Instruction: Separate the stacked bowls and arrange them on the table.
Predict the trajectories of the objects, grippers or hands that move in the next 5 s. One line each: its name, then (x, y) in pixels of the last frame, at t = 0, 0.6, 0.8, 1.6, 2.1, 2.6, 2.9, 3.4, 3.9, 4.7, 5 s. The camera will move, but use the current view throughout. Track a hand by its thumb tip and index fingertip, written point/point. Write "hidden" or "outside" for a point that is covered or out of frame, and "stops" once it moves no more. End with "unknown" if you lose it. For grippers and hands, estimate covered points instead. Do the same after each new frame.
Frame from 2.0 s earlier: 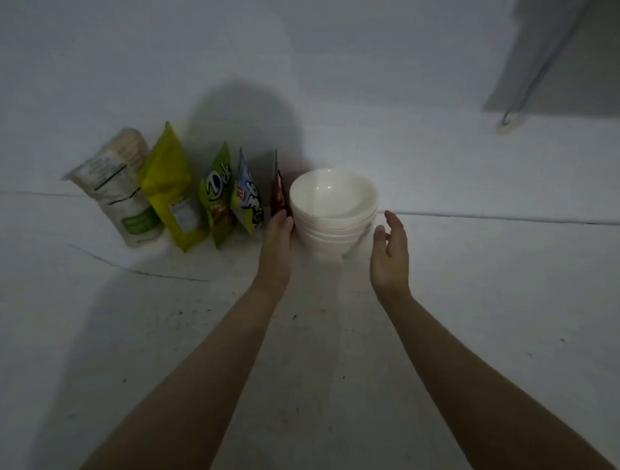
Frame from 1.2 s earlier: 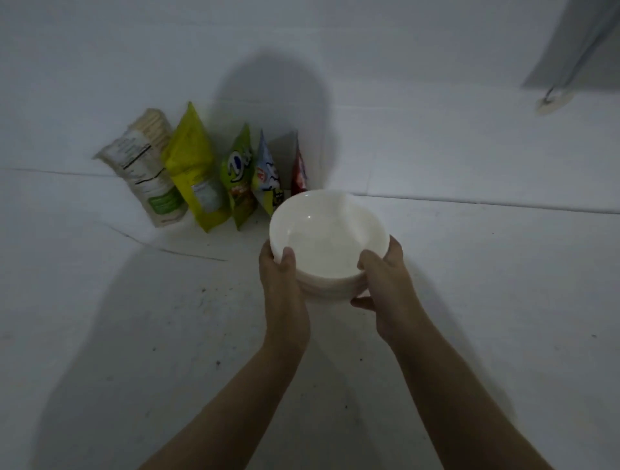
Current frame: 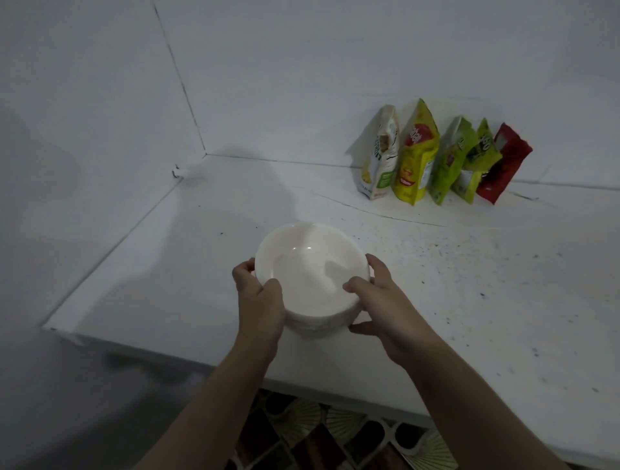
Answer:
small shallow white bowl: (311, 269) (321, 243) (352, 222) outside outside outside stops
small shallow white bowl: hidden hidden hidden (561, 293) (588, 298) (542, 296) (507, 275) (524, 251) (527, 241) stops
small shallow white bowl: hidden hidden hidden hidden hidden hidden hidden (519, 282) (560, 288) (537, 186) (431, 165)
small shallow white bowl: hidden hidden hidden hidden hidden hidden hidden hidden hidden (362, 202) (322, 179)
left hand: (275, 284)/(261, 258) (279, 250)/(263, 212) (305, 236)/(288, 191) (555, 277)/(521, 263) (588, 295)/(555, 281) (545, 293)/(510, 281) (495, 270)/(472, 272) (435, 269)/(415, 274) (457, 275)/(441, 272) (339, 198)/(328, 196) (285, 171)/(281, 175)
right hand: (347, 284)/(361, 250) (361, 242)/(380, 213) (395, 233)/(426, 181) outside outside outside/(611, 281) (600, 273)/(582, 249) (573, 276)/(585, 258) (593, 291)/(578, 285) (514, 215)/(511, 193) (449, 198)/(448, 184)

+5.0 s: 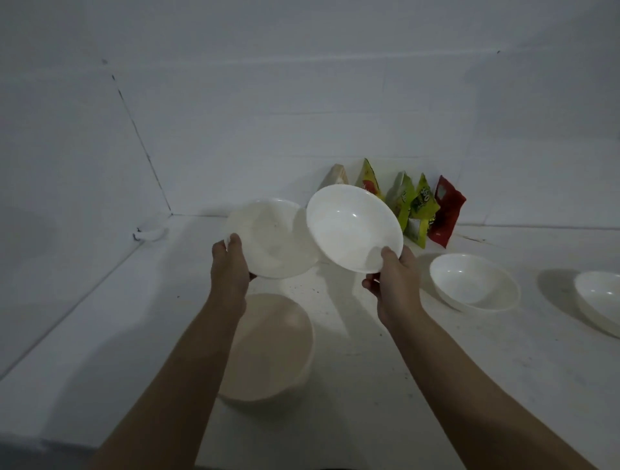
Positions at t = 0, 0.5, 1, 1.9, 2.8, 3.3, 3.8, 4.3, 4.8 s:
small shallow white bowl: (354, 229) (332, 274) (322, 276) stops
small shallow white bowl: (272, 238) (219, 269) (210, 274) stops
large deep white bowl: (266, 347) (266, 347) (266, 347) (315, 346) (348, 368) (350, 332) (372, 312) (476, 315) (582, 324)
large deep white bowl: hidden hidden hidden (291, 358) (323, 390) (304, 332) (316, 325) (435, 328) (443, 362)
large deep white bowl: hidden hidden hidden (270, 370) (290, 386) (253, 348) (236, 348) stops
left hand: (230, 236)/(230, 237) (182, 269)/(187, 278) (191, 289)/(185, 290) (259, 317)/(273, 297) (324, 337)/(327, 299) (211, 334)/(235, 308) (274, 308)/(292, 261) (448, 396)/(443, 295) (399, 332)/(392, 322)
right hand: (387, 252)/(386, 239) (337, 293)/(349, 287) (327, 295)/(333, 291) (349, 330)/(337, 327) (327, 321)/(315, 323) (307, 310)/(302, 297) (325, 302)/(318, 294) (457, 321)/(426, 313) (581, 341)/(579, 366)

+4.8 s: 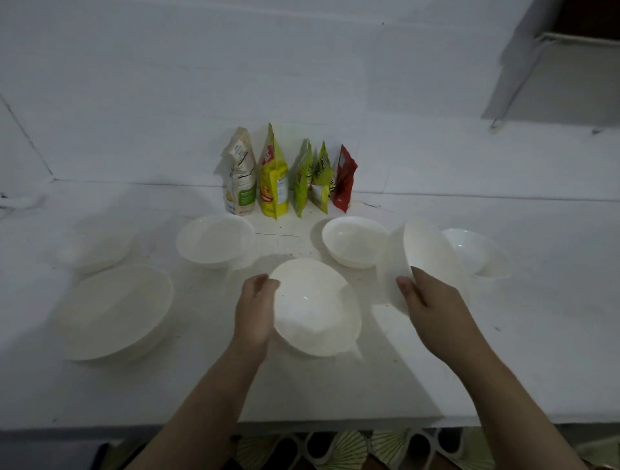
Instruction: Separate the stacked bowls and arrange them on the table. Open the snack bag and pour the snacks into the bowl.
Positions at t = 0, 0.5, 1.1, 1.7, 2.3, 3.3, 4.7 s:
large deep white bowl: (422, 266) (463, 300) (40, 297) stops
large deep white bowl: (314, 306) (298, 301) (306, 294) stops
jackfruit chips bag: (240, 172) (240, 172) (240, 172) (240, 172) (241, 177) (66, 164) outside
left hand: (275, 284)/(273, 276) (255, 299)/(252, 293) (260, 295)/(243, 267) (233, 147)/(238, 148) (233, 149)/(233, 156) outside/(11, 158) outside
right hand: (402, 275)/(402, 295) (427, 323)/(427, 333) (390, 278)/(385, 271) (310, 142)/(308, 158) (274, 138)/(273, 151) (145, 134)/(139, 153) outside

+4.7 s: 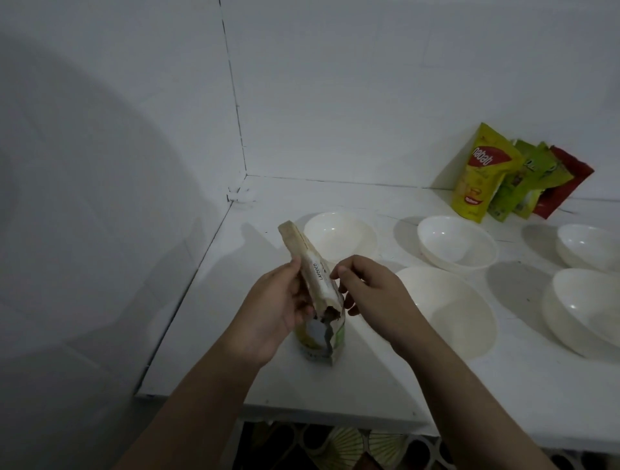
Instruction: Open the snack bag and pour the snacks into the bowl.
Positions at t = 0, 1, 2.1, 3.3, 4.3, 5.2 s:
jackfruit chips bag: (318, 296) (315, 298) (321, 260) (295, 244) (310, 196) (294, 184)
left hand: (299, 255)/(325, 267) (329, 242)/(338, 262) (269, 244)/(271, 267) (254, 234)/(266, 235) (257, 195)/(274, 195) (241, 157)/(245, 167)
right hand: (343, 269)/(334, 281) (327, 232)/(316, 262) (360, 229)/(372, 249) (317, 185)/(359, 220) (351, 194)/(354, 208) (345, 167)/(341, 175)

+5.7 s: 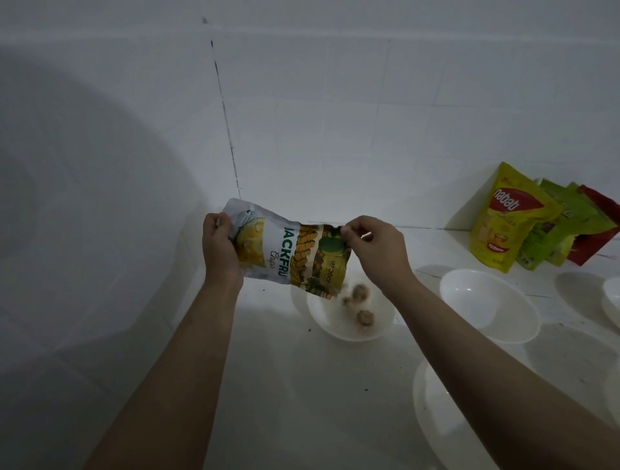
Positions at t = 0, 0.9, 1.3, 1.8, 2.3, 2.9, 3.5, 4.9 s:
jackfruit chips bag: (288, 249) (279, 249) (278, 249) (275, 250) (332, 244) (460, 261) (483, 257) (501, 246)
left hand: (225, 218)/(230, 229) (216, 219)/(217, 232) (217, 218)/(217, 230) (212, 226)/(215, 239) (260, 226)/(266, 238) (399, 220)/(405, 232) (440, 209)/(441, 227) (480, 217)/(468, 214)
right hand: (347, 226)/(343, 235) (333, 227)/(332, 238) (334, 227)/(334, 238) (333, 211)/(327, 220) (398, 194)/(388, 199) (527, 242)/(518, 247) (538, 255)/(530, 260) (554, 242)/(542, 236)

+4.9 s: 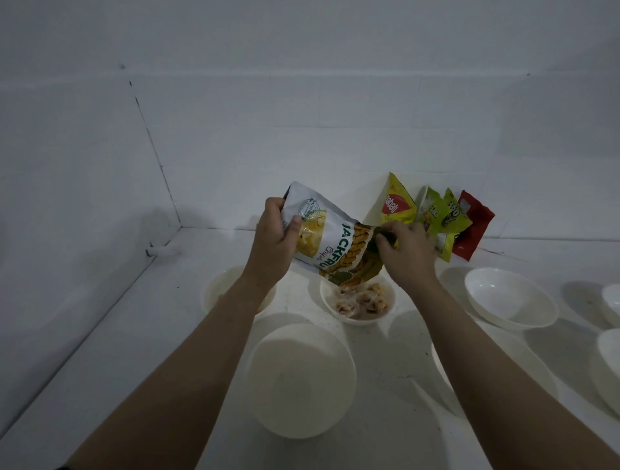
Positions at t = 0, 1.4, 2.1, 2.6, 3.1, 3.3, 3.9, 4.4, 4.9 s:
jackfruit chips bag: (331, 237) (359, 226) (359, 235) (362, 235) (374, 224) (372, 214) (367, 216) (354, 219) (430, 214)
left hand: (298, 213)/(293, 211) (342, 206)/(346, 197) (326, 180)/(340, 182) (337, 187)/(340, 183) (348, 248)/(353, 239) (338, 251)/(343, 241) (336, 185)/(344, 185) (313, 226)/(314, 215) (378, 221)/(382, 225)
right hand: (380, 233)/(379, 230) (412, 209)/(392, 209) (406, 187)/(393, 189) (401, 182)/(393, 211) (422, 160)/(414, 199) (421, 151)/(412, 195) (381, 223)/(381, 224) (406, 238)/(405, 234) (481, 263)/(480, 257)

